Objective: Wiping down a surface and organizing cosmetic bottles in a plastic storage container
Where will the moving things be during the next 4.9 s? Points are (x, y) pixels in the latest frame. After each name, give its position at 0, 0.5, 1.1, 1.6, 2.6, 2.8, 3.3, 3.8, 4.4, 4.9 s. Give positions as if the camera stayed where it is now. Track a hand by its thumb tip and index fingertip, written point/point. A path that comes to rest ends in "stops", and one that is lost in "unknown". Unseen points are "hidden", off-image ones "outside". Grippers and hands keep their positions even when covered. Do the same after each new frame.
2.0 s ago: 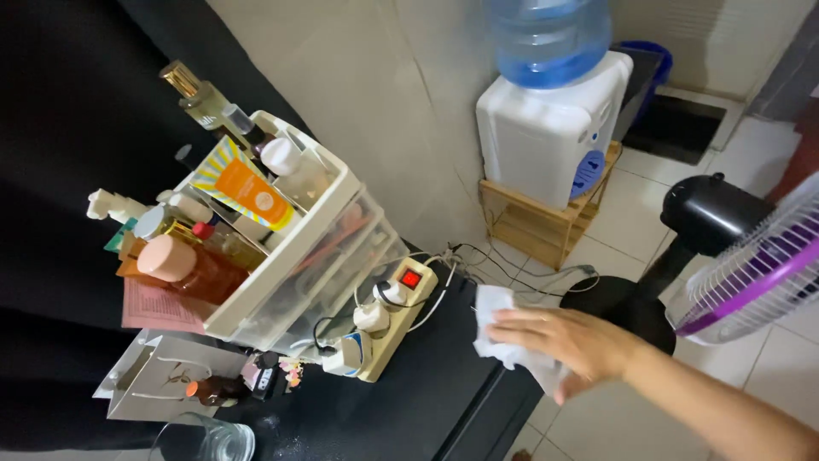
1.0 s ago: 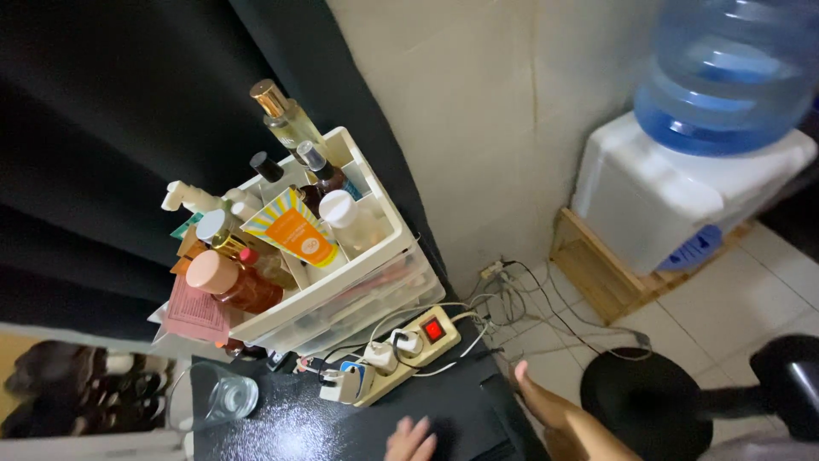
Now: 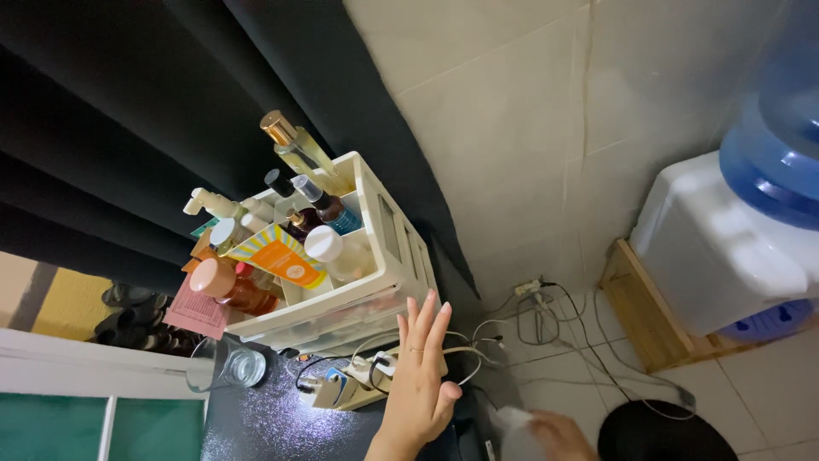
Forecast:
white tissue wipe: (514, 432) (459, 276) (436, 266) (420, 224) (427, 236) (389, 216) (362, 241) (443, 174) (342, 145) (313, 158)
left hand: (457, 389)/(448, 308) (459, 392)/(450, 311) (447, 379)/(440, 311) (449, 379)/(440, 305) (380, 309)/(339, 287) (380, 301)/(345, 283) (385, 300)/(347, 284) (382, 309)/(343, 289) (377, 317)/(342, 290) (376, 320)/(346, 285)
right hand: (532, 419)/(522, 417) (470, 287)/(449, 284) (450, 313)/(439, 274) (434, 235)/(424, 216) (442, 248)/(429, 253) (397, 255)/(371, 204) (355, 274)/(356, 232) (434, 126)/(433, 120) (353, 197)/(343, 154) (357, 138)/(349, 154)

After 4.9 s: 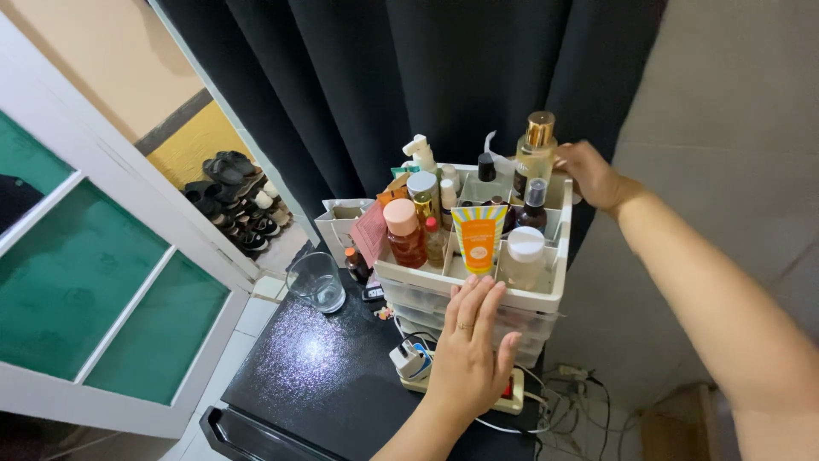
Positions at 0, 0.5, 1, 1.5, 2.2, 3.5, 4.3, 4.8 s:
white tissue wipe: (499, 156) (530, 152) (568, 207) (563, 267) (481, 308) (381, 198) (377, 201) (373, 205)
left hand: (513, 333)/(502, 288) (513, 336)/(500, 287) (511, 335)/(499, 288) (513, 337)/(502, 289) (381, 343)/(396, 300) (375, 229)/(385, 219) (371, 240)/(374, 237) (364, 247)/(374, 245)
right hand: (553, 161)/(532, 170) (586, 165)/(551, 175) (579, 249)/(561, 217) (548, 337)/(538, 304) (486, 306)/(481, 286) (392, 251)/(403, 252) (450, 225)/(453, 193) (435, 256)/(433, 220)

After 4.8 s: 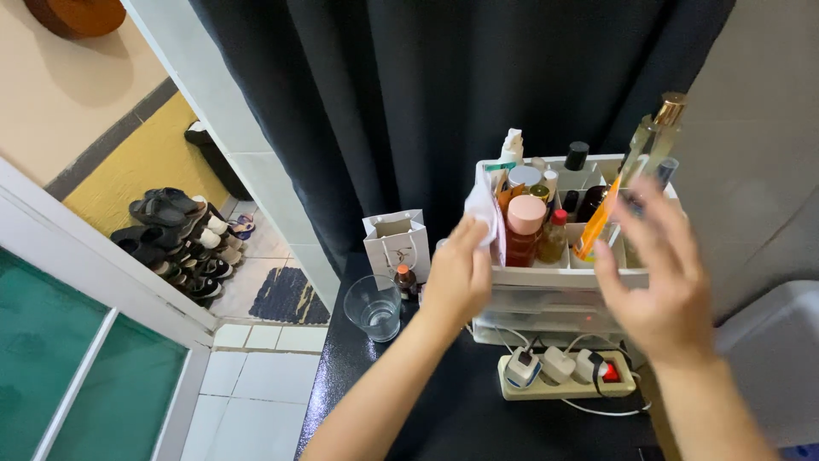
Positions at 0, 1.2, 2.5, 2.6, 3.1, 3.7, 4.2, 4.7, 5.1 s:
white tissue wipe: (482, 205) (535, 152) (545, 160) (543, 157) (575, 170) (571, 83) (531, 191) (604, 332) (526, 310)
clear glass perfume bottle with black cap: (573, 169) (573, 169) (573, 169) (573, 169) (571, 182) (574, 117) (546, 254) (583, 380) (666, 385)
left hand: (481, 251)/(487, 248) (505, 160)/(507, 173) (529, 138)/(538, 170) (534, 139)/(523, 168) (573, 170)/(590, 165) (559, 89)/(577, 75) (503, 195)/(513, 188) (572, 381)/(594, 363) (539, 282)/(507, 258)
right hand: (599, 242)/(615, 202) (562, 296)/(554, 267) (568, 292)/(552, 270) (566, 293)/(552, 272) (564, 289)/(554, 272) (627, 247)/(647, 222) (542, 296)/(550, 267) (591, 385)/(587, 354) (678, 418)/(659, 407)

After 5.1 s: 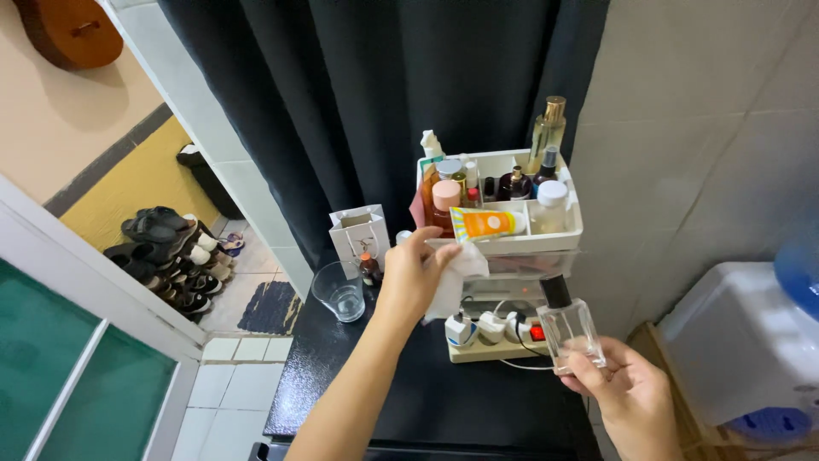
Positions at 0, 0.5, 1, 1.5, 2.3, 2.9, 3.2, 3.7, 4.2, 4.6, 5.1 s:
white tissue wipe: (456, 274) (480, 240) (481, 257) (245, 432) (70, 362) (157, 248) (167, 202) (254, 169) (320, 148) (357, 139) (389, 147)
clear glass perfume bottle with black cap: (567, 328) (596, 330) (540, 340) (338, 424) (149, 375) (178, 276) (194, 220) (295, 199) (364, 208) (397, 220) (425, 240)
orange and yellow sunscreen tube: (486, 224) (507, 201) (526, 206) hidden hidden hidden hidden hidden hidden hidden hidden
left hand: (461, 248)/(441, 234) (500, 172)/(488, 186) (478, 220)/(474, 214) outside/(281, 444) (52, 366)/(54, 362) (151, 254)/(151, 250) (164, 202)/(167, 201) (254, 166)/(256, 167) (319, 145)/(323, 147) (356, 136)/(360, 139) (387, 144)/(391, 147)
right hand: (575, 352)/(565, 349) (603, 361)/(593, 349) (550, 370)/(543, 366) (325, 449)/(321, 429) (155, 391)/(163, 381) (183, 279)/(183, 288) (191, 227)/(195, 232) (292, 205)/(292, 209) (361, 209)/(361, 216) (398, 218)/(398, 225) (429, 237)/(422, 242)

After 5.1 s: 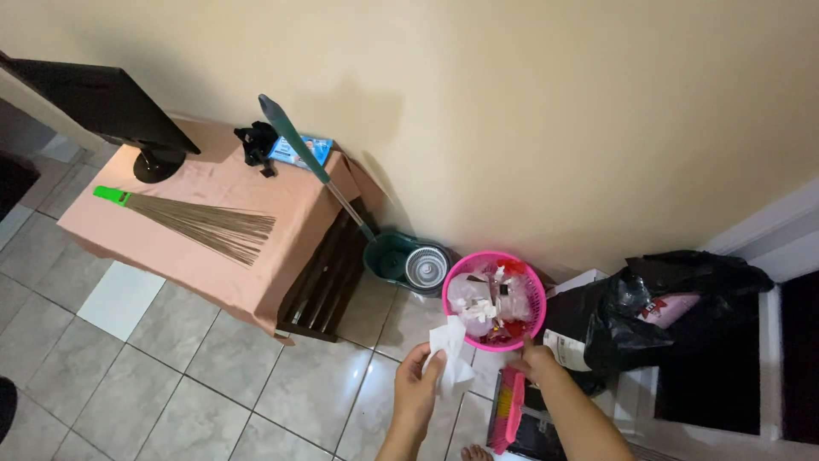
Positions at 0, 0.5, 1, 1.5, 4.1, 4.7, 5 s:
white tissue wipe: (450, 353) (470, 372) outside outside outside outside outside
left hand: (441, 354)/(446, 348) (460, 373)/(466, 362) outside outside outside outside outside
right hand: (520, 335)/(519, 349) (509, 355)/(511, 356) outside outside unknown

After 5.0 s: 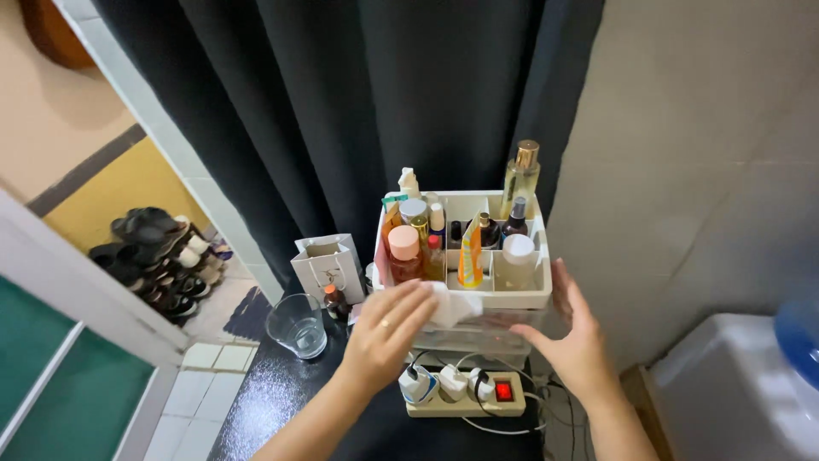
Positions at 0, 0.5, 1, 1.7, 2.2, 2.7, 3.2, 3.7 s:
white tissue wipe: (452, 305) (517, 300) (424, 295) (531, 296) (579, 293) (623, 249) (538, 253) (552, 199)
left hand: (426, 315)/(433, 300) (478, 321)/(500, 303) (393, 310)/(406, 294) (504, 314)/(524, 294) (568, 290)/(573, 280) (549, 284)/(550, 251) (524, 286)/(533, 267) (539, 282)/(543, 246)
right hand: (516, 330)/(561, 262) (520, 327)/(551, 271) (521, 330)/(552, 272) (521, 328)/(548, 275) (590, 323)/(589, 295) (626, 263)/(641, 253) (558, 293)/(542, 263) (564, 207)/(558, 190)

